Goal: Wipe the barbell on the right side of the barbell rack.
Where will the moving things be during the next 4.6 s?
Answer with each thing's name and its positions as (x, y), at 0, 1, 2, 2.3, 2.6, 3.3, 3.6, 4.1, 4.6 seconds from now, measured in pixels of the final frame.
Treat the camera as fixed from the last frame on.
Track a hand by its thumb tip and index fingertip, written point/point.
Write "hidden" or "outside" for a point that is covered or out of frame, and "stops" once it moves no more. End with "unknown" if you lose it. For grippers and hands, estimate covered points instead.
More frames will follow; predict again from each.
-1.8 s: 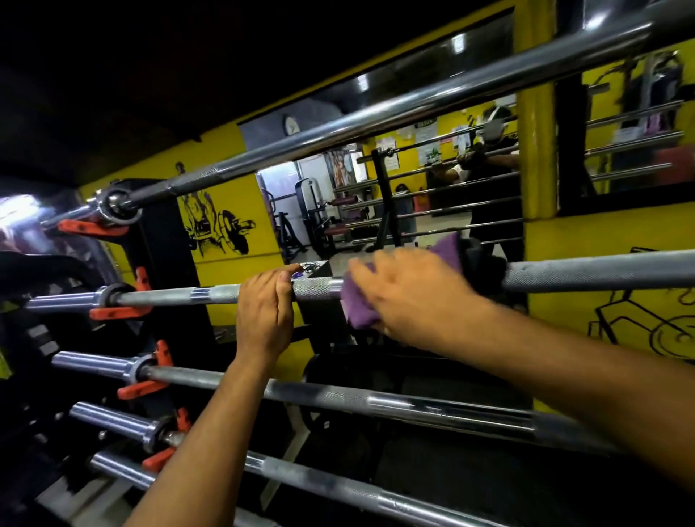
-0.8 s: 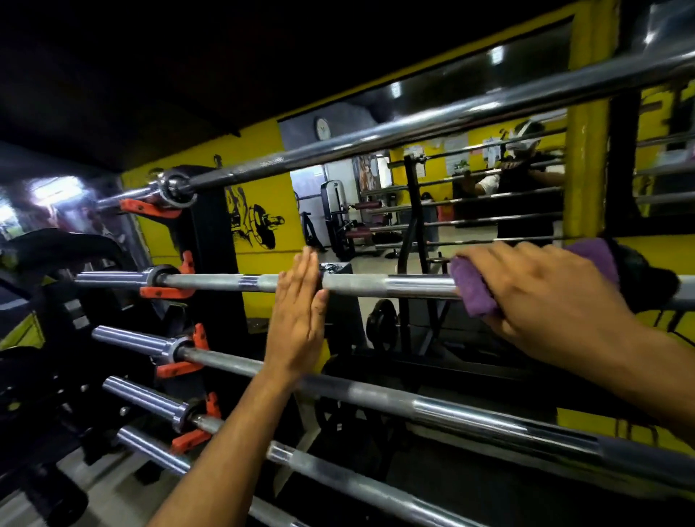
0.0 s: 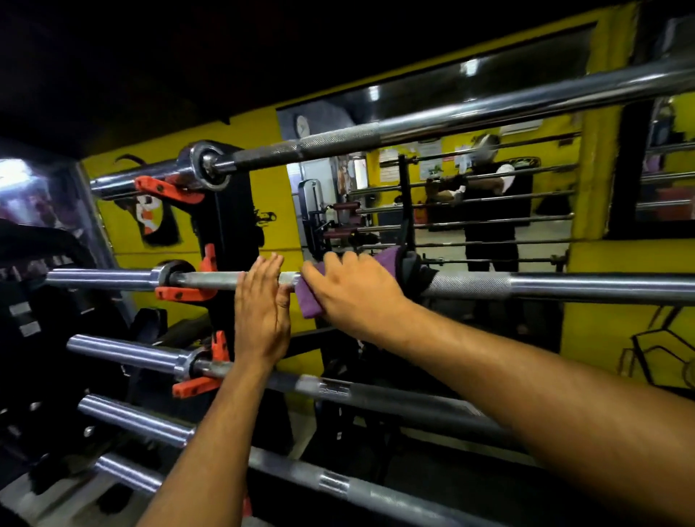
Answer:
purple cleaning cloth: (358, 277) (441, 277) (342, 272) (328, 311) (405, 489) (602, 475) (653, 315) (555, 272) (607, 278)
left hand: (281, 281)/(277, 258) (277, 285)/(280, 263) (280, 290)/(284, 265) (300, 322)/(300, 276) (400, 406)/(428, 385) (441, 301)/(490, 275) (444, 288)/(492, 267) (447, 289)/(496, 277) (448, 289)/(499, 274)
right hand: (323, 284)/(313, 260) (392, 305)/(388, 258) (298, 284)/(310, 262) (302, 345)/(301, 311) (412, 382)/(398, 379) outside/(673, 447) outside (626, 278)/(584, 268) (681, 269)/(634, 282)

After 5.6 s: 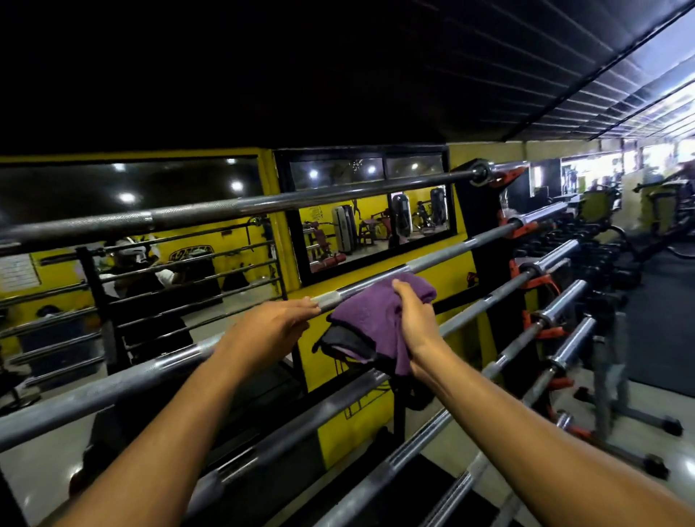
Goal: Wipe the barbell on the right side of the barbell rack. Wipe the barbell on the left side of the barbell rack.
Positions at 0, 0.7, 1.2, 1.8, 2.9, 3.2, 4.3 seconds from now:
purple cleaning cloth: (375, 324) outside outside hidden hidden hidden outside
left hand: (304, 327)/(320, 311) outside unknown
right hand: (393, 284)/(382, 297) outside outside unknown

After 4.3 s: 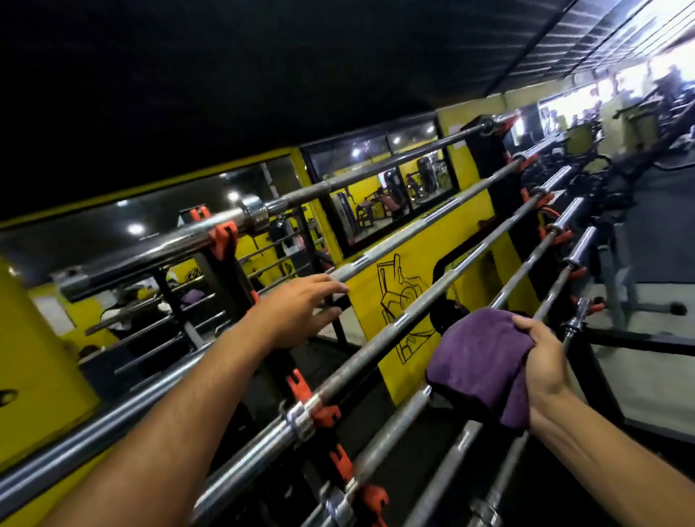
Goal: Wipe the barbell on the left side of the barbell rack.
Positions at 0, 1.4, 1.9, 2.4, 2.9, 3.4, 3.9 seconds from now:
purple cleaning cloth: (481, 367) (389, 249) (378, 259) (409, 237) (384, 245) (354, 267) (354, 265)
left hand: (338, 306)/(349, 285) (341, 285)/(361, 258) (342, 285)/(360, 259) (342, 284)/(360, 258) (338, 285)/(357, 260) (302, 307)/(320, 285) (299, 307)/(318, 285)
right hand: (510, 314)/(492, 313) (401, 228)/(411, 234) (385, 244)/(369, 244) (415, 223)/(412, 230) (397, 227)/(398, 234) (373, 248)/(360, 259) (341, 263)/(355, 246)

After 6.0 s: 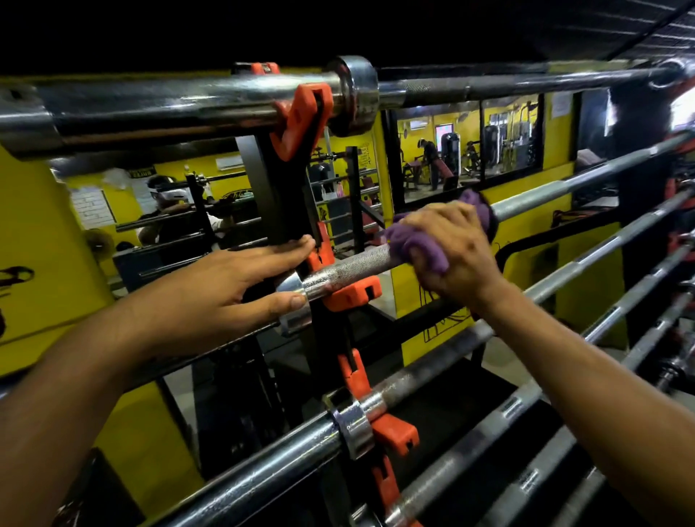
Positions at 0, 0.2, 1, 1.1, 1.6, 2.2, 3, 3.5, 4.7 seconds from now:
purple cleaning cloth: hidden (448, 221) (475, 291) (451, 252) (391, 249) (394, 254) (427, 305) (347, 311) (296, 290)
left hand: (305, 299)/(320, 238) (303, 299)/(322, 237) (300, 302)/(321, 234) (298, 303)/(321, 232) (303, 290)/(315, 226) (299, 304)/(312, 224) (201, 352)/(251, 290) (202, 352)/(250, 300) (162, 367)/(218, 304)

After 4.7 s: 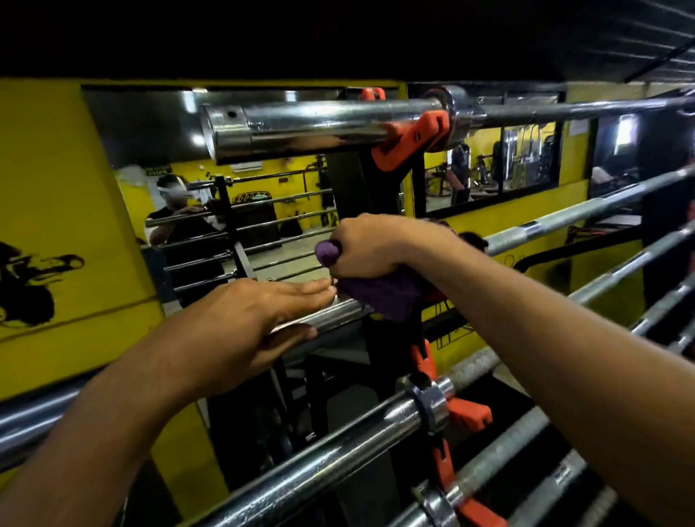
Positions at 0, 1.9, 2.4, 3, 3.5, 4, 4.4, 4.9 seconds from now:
purple cleaning cloth: (389, 283) hidden hidden (396, 270) (379, 276) (358, 299) (313, 303) (305, 312)
left hand: (317, 334)/(345, 288) (306, 331)/(331, 280) (305, 328)/(326, 281) (244, 366)/(277, 297) (219, 370)/(248, 306) (219, 372)/(247, 309) (216, 364)/(246, 321) (219, 361)/(246, 318)

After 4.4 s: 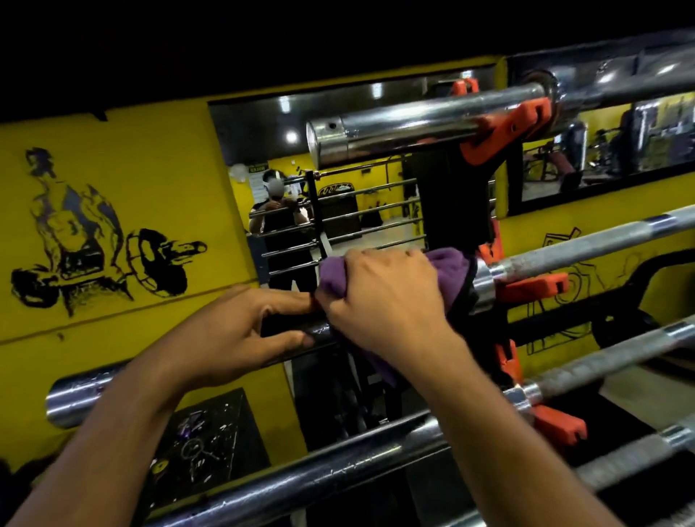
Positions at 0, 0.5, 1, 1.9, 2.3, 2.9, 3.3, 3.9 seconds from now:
purple cleaning cloth: (396, 293) (389, 302) (402, 309) (303, 342) (304, 335) (308, 408) (361, 472) (277, 356)
left hand: (313, 339)/(339, 305) (316, 337)/(338, 303) (317, 340)/(336, 287) (195, 389)/(218, 317) (182, 399)/(218, 321) (194, 391)/(218, 318) (154, 403)/(170, 305) (86, 420)/(109, 355)
right hand: (321, 281)/(355, 277) (327, 267)/(357, 266) (345, 272)/(355, 265) (220, 341)/(258, 319) (225, 302)/(270, 301) (350, 384)/(319, 352) (435, 404)/(388, 403) (228, 312)/(254, 330)

